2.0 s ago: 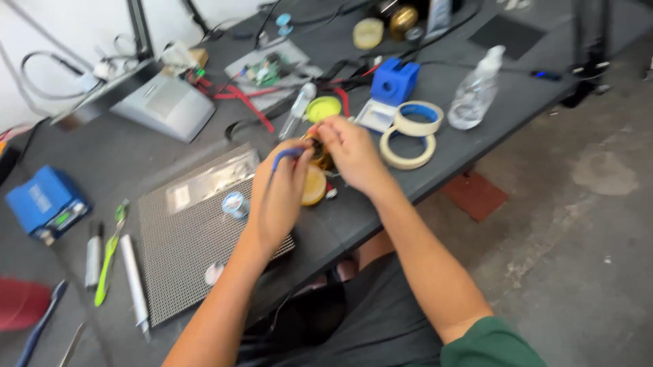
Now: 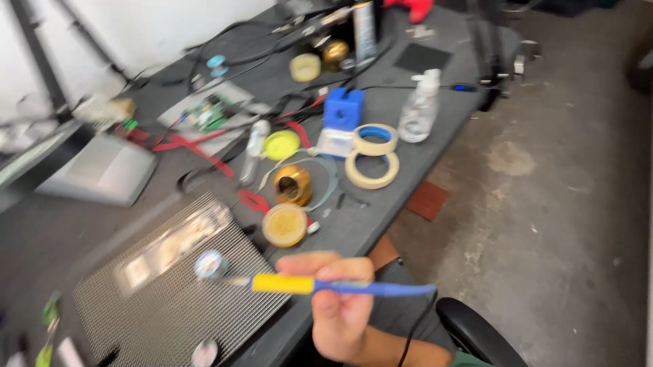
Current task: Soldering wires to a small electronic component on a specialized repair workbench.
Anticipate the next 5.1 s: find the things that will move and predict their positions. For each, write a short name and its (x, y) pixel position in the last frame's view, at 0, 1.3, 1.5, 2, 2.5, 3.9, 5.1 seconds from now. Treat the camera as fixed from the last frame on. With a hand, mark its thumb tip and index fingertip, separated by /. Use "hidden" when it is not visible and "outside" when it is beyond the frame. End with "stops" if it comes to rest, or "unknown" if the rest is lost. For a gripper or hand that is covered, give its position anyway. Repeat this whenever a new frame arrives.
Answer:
yellow and blue soldering iron: (311, 285) (258, 296) (241, 321) (269, 335) (282, 338) (253, 336) (260, 336)
black curved tweezers: (106, 359) (78, 324) (85, 327) (46, 341) (30, 341) (80, 345) (91, 342)
right hand: (325, 296)/(325, 277) (280, 326)/(269, 303) (254, 345)/(257, 326) (264, 339)/(270, 337) (285, 344)/(272, 339) (272, 350)/(257, 349) (269, 344)/(261, 351)

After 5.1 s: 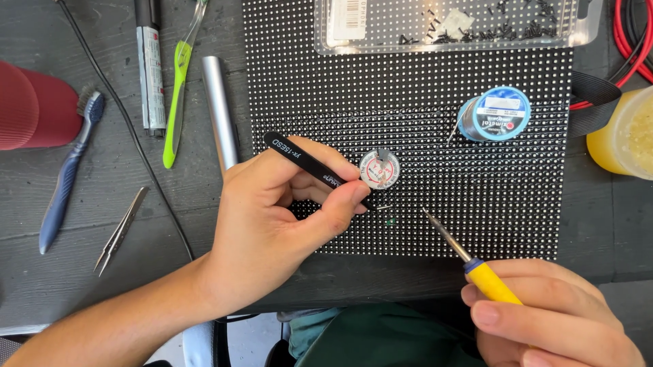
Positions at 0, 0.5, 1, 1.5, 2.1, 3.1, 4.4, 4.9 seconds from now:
yellow and blue soldering iron: (502, 296) (501, 296) (475, 312) (464, 308) (461, 308) (456, 304) stops
black curved tweezers: (320, 171) (324, 179) (340, 194) stops
left hand: (363, 187)/(352, 178) (365, 194)/(358, 186) (379, 211)/(372, 198) (374, 206)/(368, 197) (372, 203)/(364, 198) stops
right hand: (532, 344)/(482, 307) (530, 348)/(480, 312) (465, 344)/(451, 325) (446, 337)/(438, 322) (450, 337)/(436, 322) (445, 334)/(431, 313) stops

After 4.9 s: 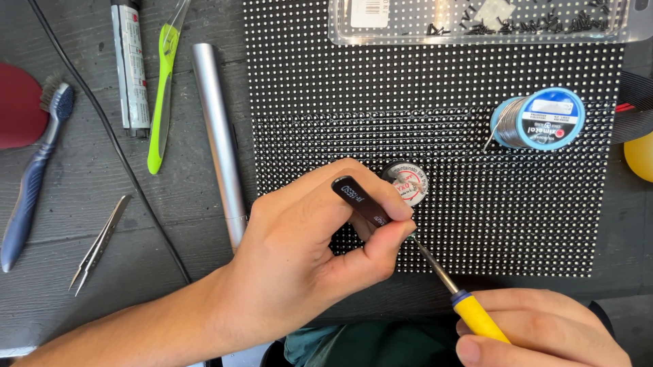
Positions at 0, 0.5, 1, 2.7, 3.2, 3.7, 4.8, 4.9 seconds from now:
yellow and blue soldering iron: (485, 326) (493, 329) (493, 329) (484, 325) (487, 327) (498, 329) stops
right hand: (472, 362)/(456, 336) outside/(463, 343) outside/(466, 344) (473, 364)/(456, 338) outside/(458, 340) outside/(470, 345) stops

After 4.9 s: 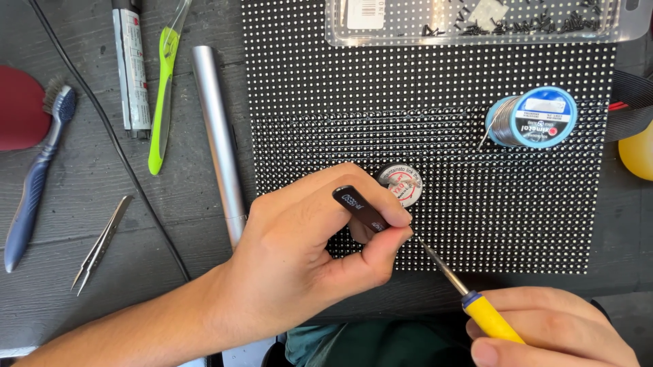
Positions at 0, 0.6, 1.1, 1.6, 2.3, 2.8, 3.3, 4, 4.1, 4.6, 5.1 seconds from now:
yellow and blue soldering iron: (498, 325) (488, 324) (485, 324) (483, 324) (483, 326) (497, 329) (479, 327) (478, 326) (477, 324) (478, 325) (492, 340)
left hand: (402, 229)/(396, 222) (399, 228)/(394, 223) (394, 222)/(387, 220) (395, 223)/(390, 218) (395, 226)/(393, 221) (394, 227)/(392, 220) (397, 229)/(393, 215) (397, 228)/(390, 214) (398, 229)/(391, 216) (398, 229)/(391, 216) (396, 240)/(386, 214)
right hand: outside/(472, 341) (480, 366)/(462, 338) (476, 364)/(457, 338) (475, 362)/(455, 336) outside/(457, 341) outside/(471, 349) outside/(452, 342) (469, 366)/(454, 341) outside/(456, 339) (470, 366)/(455, 340) outside/(466, 360)

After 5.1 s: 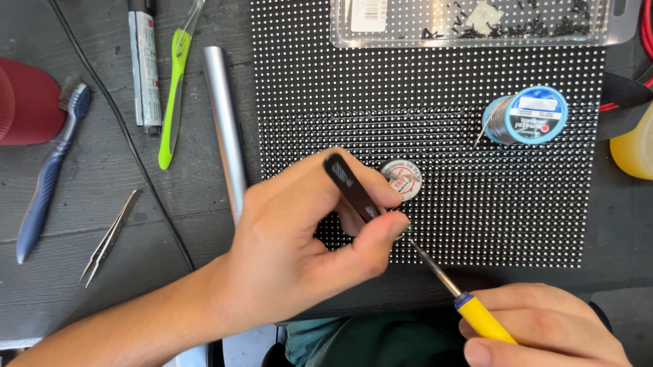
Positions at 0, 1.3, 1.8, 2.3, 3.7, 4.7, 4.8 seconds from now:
yellow and blue soldering iron: (490, 325) outside (323, 134) hidden (355, 302) (303, 312) (310, 301)
black curved tweezers: (359, 198) (319, 100) stops
blue solder wire spool: (527, 116) (527, 116) (527, 116) (552, 113) (419, 359) (466, 312) (462, 305)
right hand: outside/(465, 345) outside unknown

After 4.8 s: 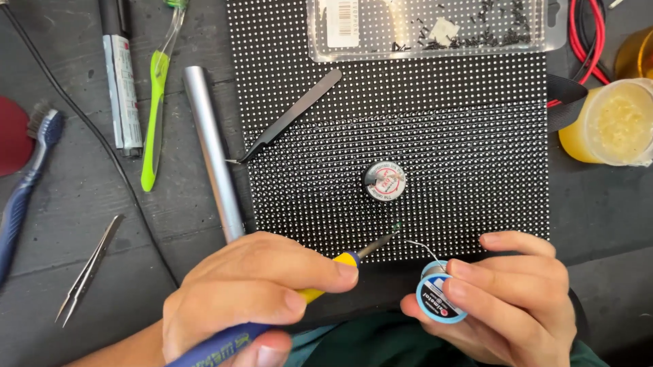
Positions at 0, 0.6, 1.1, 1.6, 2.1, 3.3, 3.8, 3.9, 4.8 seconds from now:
yellow and blue soldering iron: (306, 293) (334, 291) (335, 290) (335, 289) (336, 289) (345, 282) stops
blue solder wire spool: (441, 293) (434, 281) (435, 286) (425, 284) stops
left hand: (278, 338)/(293, 311) (339, 316)/(353, 284) (344, 312)/(354, 284) (342, 314)/(352, 283) (342, 312)/(352, 281) (352, 305)/(361, 276) stops
right hand: (408, 301)/(458, 292) (404, 283)/(439, 272) (402, 293)/(447, 281) (391, 299)/(439, 277) (388, 300)/(432, 277) (391, 300)/(433, 276) (394, 299)/(438, 276) (394, 299)/(438, 276) (392, 303)/(434, 279)

